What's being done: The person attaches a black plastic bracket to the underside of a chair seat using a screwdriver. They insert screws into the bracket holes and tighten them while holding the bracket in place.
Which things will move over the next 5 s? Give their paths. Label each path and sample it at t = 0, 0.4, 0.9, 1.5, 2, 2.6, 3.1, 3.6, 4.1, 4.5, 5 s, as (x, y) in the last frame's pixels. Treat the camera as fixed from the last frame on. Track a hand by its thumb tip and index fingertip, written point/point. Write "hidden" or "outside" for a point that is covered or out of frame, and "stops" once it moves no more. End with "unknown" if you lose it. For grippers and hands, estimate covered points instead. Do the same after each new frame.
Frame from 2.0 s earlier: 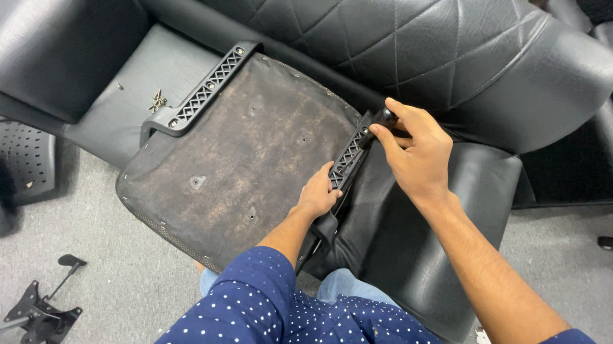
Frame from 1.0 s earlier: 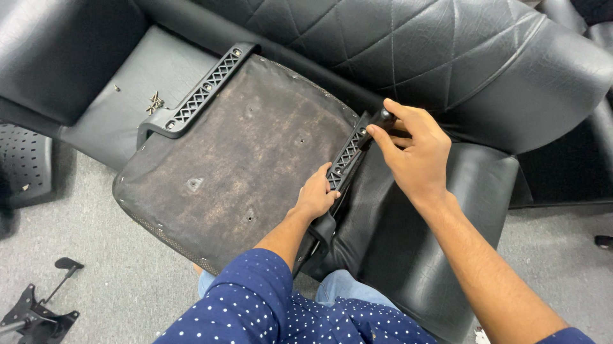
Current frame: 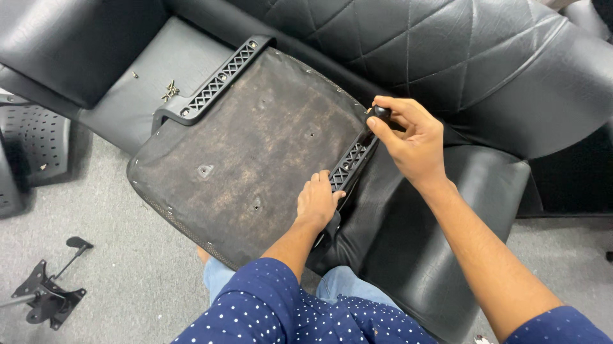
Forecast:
left hand: (344, 193)/(326, 171) (343, 191)/(327, 177) (344, 193)/(327, 172) (344, 199)/(328, 171) (341, 204)/(327, 176) (343, 191)/(322, 181) (348, 194)/(327, 181) (342, 179)/(321, 180) (340, 176)/(320, 179) (344, 180)/(321, 180) (347, 186)/(322, 179)
right hand: (370, 122)/(376, 100) (369, 119)/(376, 101) (365, 122)/(366, 101) (373, 120)/(376, 101) (386, 123)/(389, 102) (380, 127)/(389, 106) (371, 122)/(375, 107) (363, 131)/(375, 114) (366, 126)/(384, 112) (367, 128)/(383, 112) (368, 134)/(378, 122)

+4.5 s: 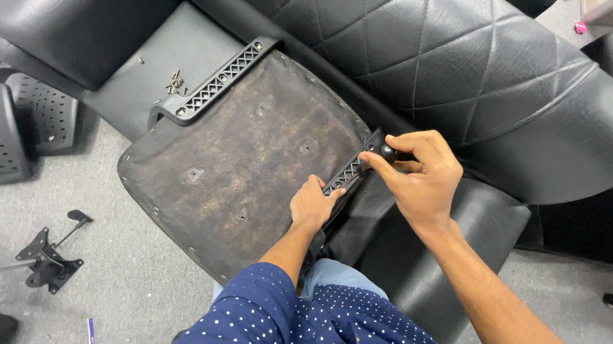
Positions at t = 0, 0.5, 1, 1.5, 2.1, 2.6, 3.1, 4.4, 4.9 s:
black-handled screwdriver: (370, 162) (370, 165) (377, 153) (375, 151) (369, 151) (367, 154) (371, 153) (370, 151) (366, 156)
right hand: (367, 153)/(387, 139) (367, 160)/(380, 148) (380, 149)/(387, 125) (384, 142)/(387, 128) (377, 141)/(376, 126) (372, 141)/(375, 129) (371, 141)/(380, 131) (376, 136)/(380, 124) (367, 142)/(374, 129)

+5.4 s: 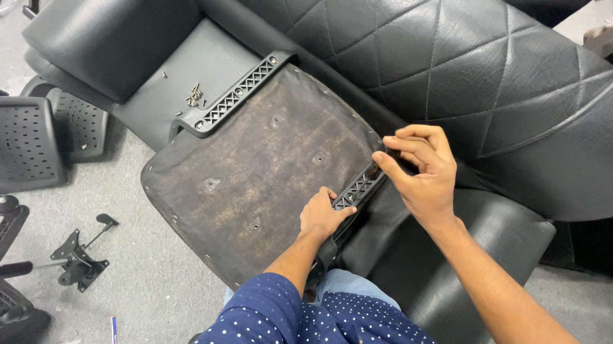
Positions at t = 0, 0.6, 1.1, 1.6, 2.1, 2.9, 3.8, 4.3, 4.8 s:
right hand: (380, 155)/(388, 140) (389, 156)/(397, 133) (384, 163)/(404, 142) (382, 158)/(393, 142) (386, 157)/(388, 142) (394, 154)/(392, 139) (383, 149)/(386, 138) (388, 147)/(390, 136) (389, 147)/(393, 138)

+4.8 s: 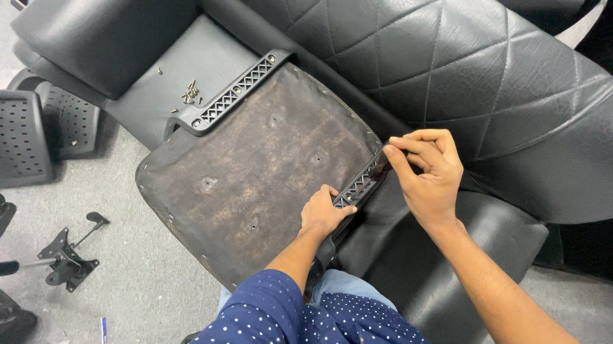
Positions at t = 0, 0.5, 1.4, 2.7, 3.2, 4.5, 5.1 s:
black-handled screwdriver: (381, 163) (382, 166) (431, 133) (423, 137) (429, 143) (412, 145) (411, 138)
left hand: (354, 210)/(333, 195) (354, 210)/(332, 194) (376, 183)/(360, 165) (366, 190)/(371, 159) (376, 189)/(370, 155) (366, 195)/(360, 161) (366, 193)/(358, 161)
right hand: (389, 148)/(393, 139) (391, 146)/(396, 138) (438, 124)/(465, 102) (429, 118)/(458, 114) (437, 130)/(460, 113) (427, 116)/(430, 126) (439, 116)/(428, 115)

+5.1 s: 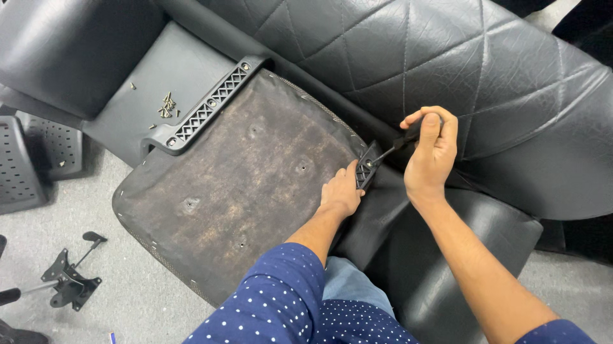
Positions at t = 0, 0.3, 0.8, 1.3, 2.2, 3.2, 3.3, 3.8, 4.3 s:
black-handled screwdriver: (402, 142) (406, 143) (402, 142) (397, 142) (394, 139) (388, 146) (390, 155) (371, 190) (355, 197)
left hand: (363, 193)/(353, 160) (364, 194)/(354, 160) (364, 192)/(353, 159) (364, 193)/(353, 161) (364, 195)/(354, 163) (347, 202)/(340, 185) (343, 209)/(335, 193) (342, 209)/(331, 194) (341, 205)/(338, 200)
right hand: (430, 117)/(419, 115) (450, 105)/(429, 116) (435, 109)/(424, 111) (402, 107)/(404, 115) (404, 107)/(404, 112) (395, 138)/(399, 121) (398, 149)/(404, 129) (385, 185)/(392, 162) (362, 193)/(373, 164)

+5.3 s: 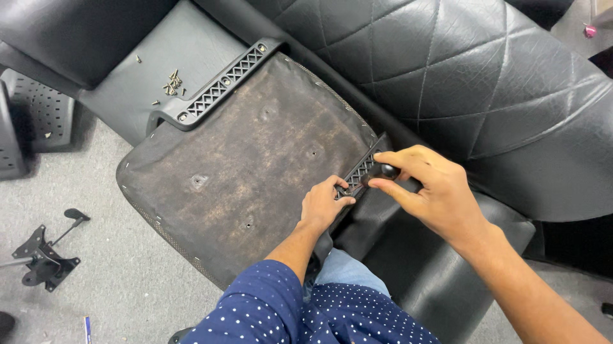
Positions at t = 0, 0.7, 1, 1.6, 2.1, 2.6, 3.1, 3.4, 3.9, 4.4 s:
black-handled screwdriver: (371, 178) (379, 176) (388, 180) (390, 184) (385, 191) (379, 182) (383, 184) stops
right hand: (378, 186)/(382, 157) (379, 189)/(382, 162) (391, 183)/(414, 160) (396, 179)/(428, 173) (387, 186)/(409, 176) (379, 190)/(394, 175) (394, 196)/(393, 173) (379, 181)/(402, 172) (389, 200)/(392, 173) (383, 204)/(389, 164)

